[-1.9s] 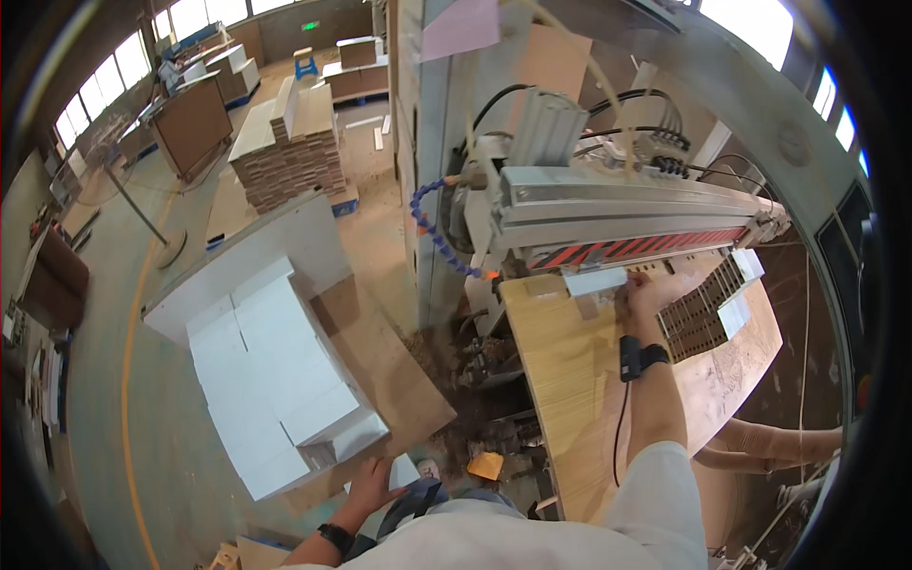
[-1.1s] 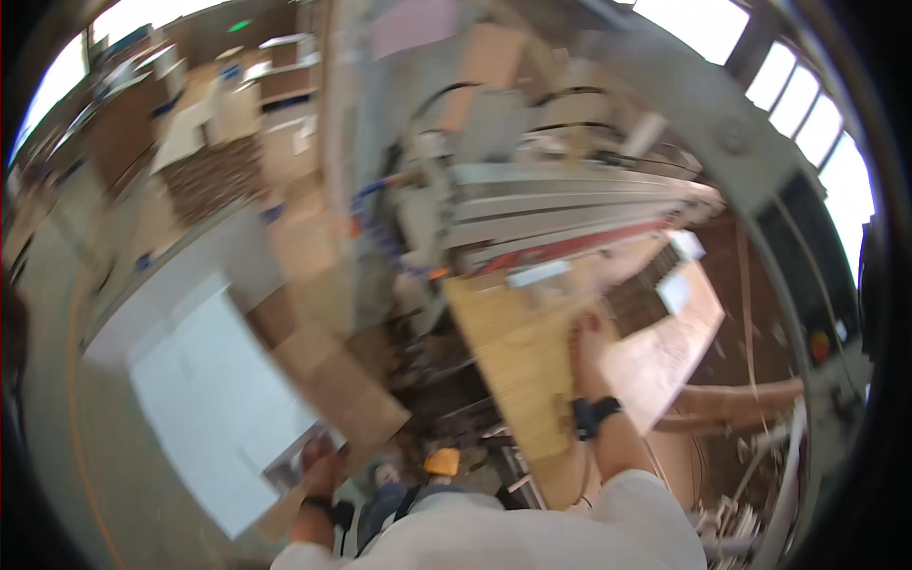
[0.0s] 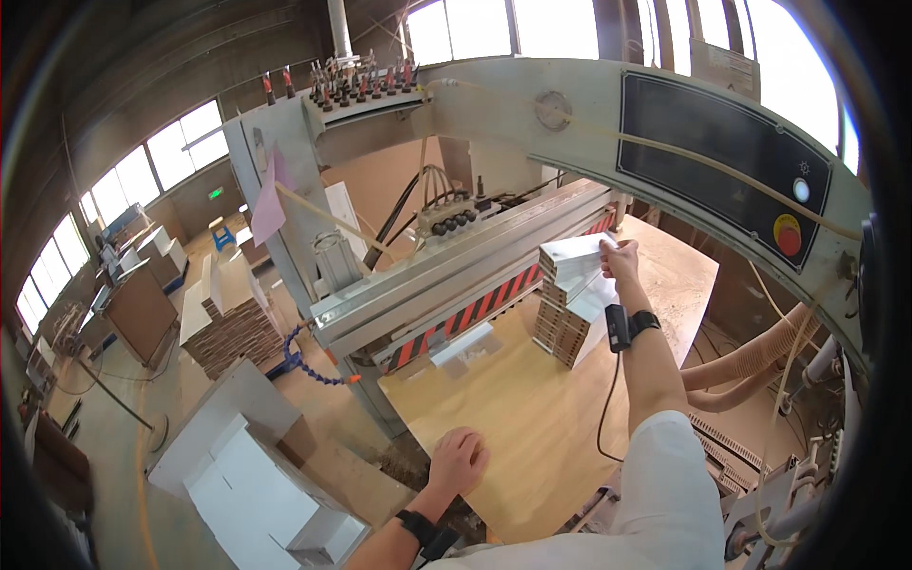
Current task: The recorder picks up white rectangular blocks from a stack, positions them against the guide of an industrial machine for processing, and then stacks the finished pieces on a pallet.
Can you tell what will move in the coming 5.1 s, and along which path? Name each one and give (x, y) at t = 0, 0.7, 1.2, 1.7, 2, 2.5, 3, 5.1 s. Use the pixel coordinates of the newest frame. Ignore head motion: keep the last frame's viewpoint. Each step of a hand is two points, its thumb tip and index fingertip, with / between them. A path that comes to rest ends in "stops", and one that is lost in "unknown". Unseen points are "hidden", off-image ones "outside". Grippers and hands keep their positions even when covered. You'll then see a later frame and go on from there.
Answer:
white rectangular block: (462, 343) (462, 343) (462, 343) (457, 349) (464, 395) (398, 519) (371, 556) (341, 539)
white rectangular block: (577, 249) (515, 409) (514, 412) (516, 408) (524, 372) (468, 341) stops
white rectangular block: hidden (577, 253) (577, 253) (577, 253) (577, 253) (577, 253) (577, 253) (542, 291)
left hand: (484, 452)/(478, 440) (483, 451)/(478, 441) (487, 359)/(484, 354) (505, 348)/(506, 338) (500, 410)/(500, 377) (419, 536)/(411, 505) (394, 564)/(379, 542) (482, 450)/(480, 442)
right hand: (602, 239)/(618, 242) (539, 384)/(535, 381) (545, 384)/(545, 380) (547, 385)/(545, 381) (553, 356)/(550, 353) (495, 325)/(497, 320) (508, 335)/(514, 324) (579, 278)/(581, 271)

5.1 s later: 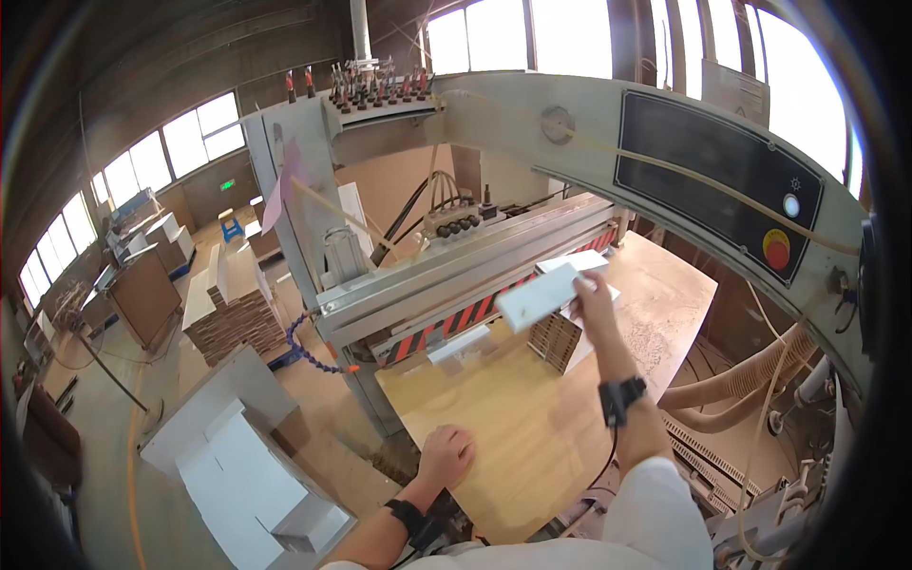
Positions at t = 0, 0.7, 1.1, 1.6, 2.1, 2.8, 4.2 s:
white rectangular block: (459, 345) (459, 345) (451, 348) (465, 365) (382, 501) (329, 529) hidden
white rectangular block: (539, 296) (514, 405) (514, 403) (519, 391) (463, 340) stops
left hand: (471, 446)/(469, 439) (469, 389)/(469, 377) (492, 342)/(490, 335) (491, 381)/(491, 354) (409, 520)/(402, 488) (354, 532)/(340, 514) (460, 440)/(458, 434)
right hand: (575, 286)/(578, 280) (543, 381)/(542, 377) (545, 381)/(544, 378) (555, 375)/(550, 371) (495, 326)/(498, 322) (529, 342)/(534, 333) (590, 259)/(602, 257)

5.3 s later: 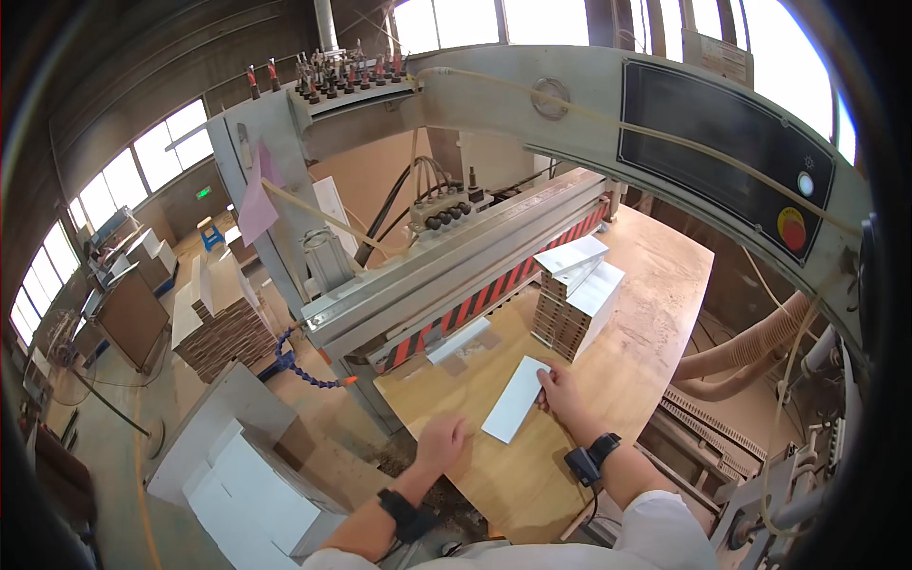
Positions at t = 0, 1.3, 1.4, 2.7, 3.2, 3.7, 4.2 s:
white rectangular block: (459, 341) (419, 503) (397, 525) (339, 538) stops
white rectangular block: (516, 399) (467, 338) (470, 334) (458, 341) stops
white rectangular block: (570, 254) (570, 254) (570, 254) (570, 254) (570, 254) (571, 256) (516, 341)
left hand: (464, 423)/(466, 416) (444, 520)/(431, 483) (421, 539)/(400, 507) (371, 529)/(360, 520) (484, 453)/(478, 441) stops
right hand: (541, 373)/(537, 366) (489, 318)/(490, 315) (492, 316)/(494, 311) (513, 340)/(512, 347) (599, 239)/(609, 239) (599, 247)/(601, 249) (549, 330)/(548, 329)

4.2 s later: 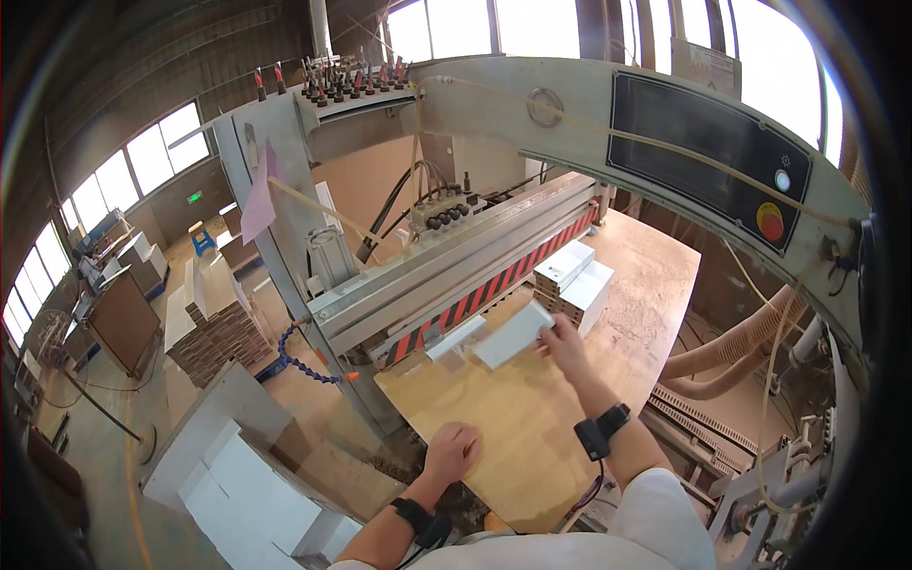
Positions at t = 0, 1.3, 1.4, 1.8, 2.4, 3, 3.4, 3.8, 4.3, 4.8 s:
white rectangular block: (456, 338) (457, 346) (465, 346) (440, 463) (363, 547) (339, 545) stops
white rectangular block: (513, 335) (519, 382) (523, 378) (469, 343) (456, 337) stops
white rectangular block: hidden (587, 285) (587, 285) (587, 285) (587, 285) (587, 285) (587, 285) (587, 285) (588, 285) (551, 366)
left hand: (478, 442)/(475, 437) (504, 352)/(508, 335) (489, 361)/(487, 335) (474, 481)/(468, 443) (394, 549)/(371, 527) (355, 544)/(350, 536) (390, 499)/(382, 490) (498, 450)/(492, 434) stops
right hand: (543, 325)/(542, 325) (552, 371)/(550, 362) (557, 366)/(551, 358) (499, 334)/(499, 331) (505, 322)/(508, 308) (513, 352)/(513, 351) (500, 359)/(498, 360) (611, 269)/(624, 261) (606, 270)/(611, 273) (577, 333)/(573, 326)

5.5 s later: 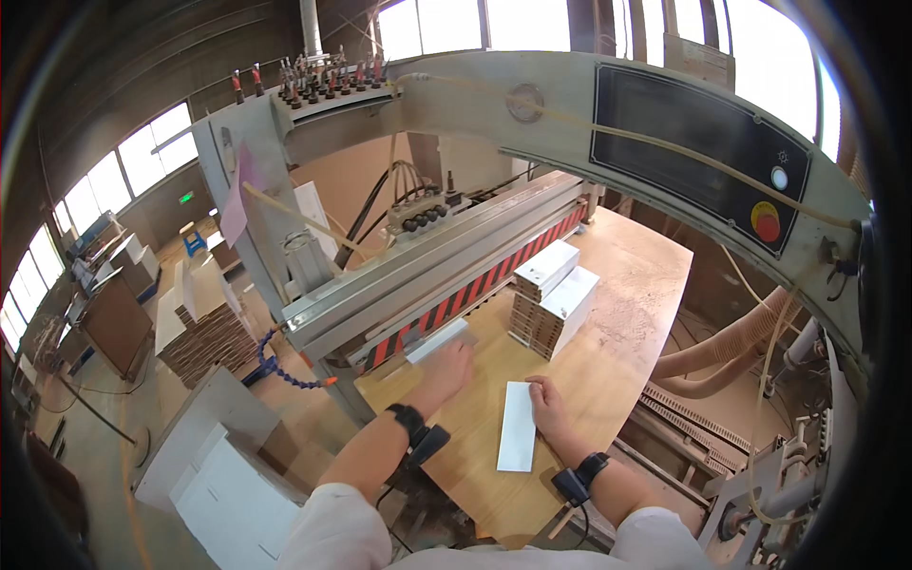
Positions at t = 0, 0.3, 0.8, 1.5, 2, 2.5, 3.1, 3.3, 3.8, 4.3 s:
white rectangular block: (436, 341) (430, 343) (440, 398) (348, 562) (326, 544) (306, 543) (314, 539) (314, 539) (314, 539) hidden
white rectangular block: (517, 426) (517, 423) (498, 384) (460, 335) (437, 341) stops
white rectangular block: (547, 262) (547, 262) (547, 262) (547, 262) (547, 262) (547, 262) (547, 262) (544, 266) (495, 344) (525, 402)
left hand: (470, 363)/(466, 359) (476, 332)/(476, 330) (476, 416)/(472, 379) (381, 566)/(356, 544) (348, 540)/(337, 526) (354, 530)/(340, 514) (483, 454)/(479, 444) (477, 453)/(472, 447) (477, 453)/(471, 448) (464, 427)/(460, 420)
right hand: (533, 386)/(529, 383) (536, 387)/(534, 383) (529, 357)/(524, 357) (489, 315)/(490, 309) (507, 365)/(506, 368) (489, 369)/(488, 372) (567, 239)/(586, 236) (554, 254)/(569, 250) (512, 333)/(517, 308) (551, 380)/(551, 369)

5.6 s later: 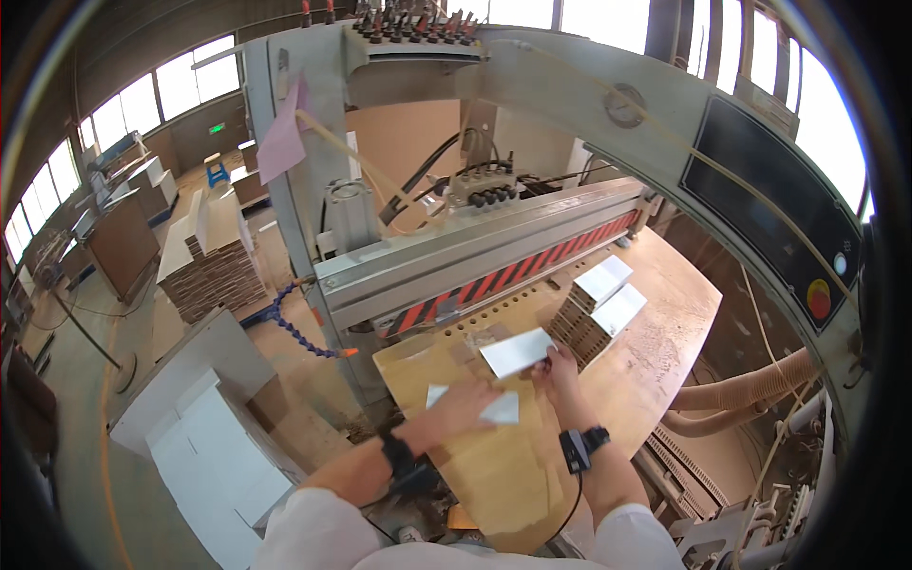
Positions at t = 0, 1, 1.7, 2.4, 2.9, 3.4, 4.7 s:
white rectangular block: (473, 405) (304, 516) (299, 514) (299, 514) (299, 514) hidden hidden
white rectangular block: (517, 352) (469, 327) (469, 327) (469, 327) (469, 327) (469, 327) (449, 389)
white rectangular block: (618, 308) (618, 308) (618, 308) (609, 309) (567, 369) (555, 424) (505, 343)
left hand: (491, 426)/(498, 390) (329, 520)/(315, 502) (378, 478)/(372, 463) (486, 452)/(482, 439) (484, 451)/(480, 441) (481, 418)/(479, 410) (474, 457)/(488, 412)
right hand: (552, 347)/(547, 342) (537, 345)/(543, 334) (514, 357)/(512, 355) (628, 300)/(638, 299) (580, 362)/(591, 337) (583, 404)/(589, 390) (535, 334)/(538, 330)

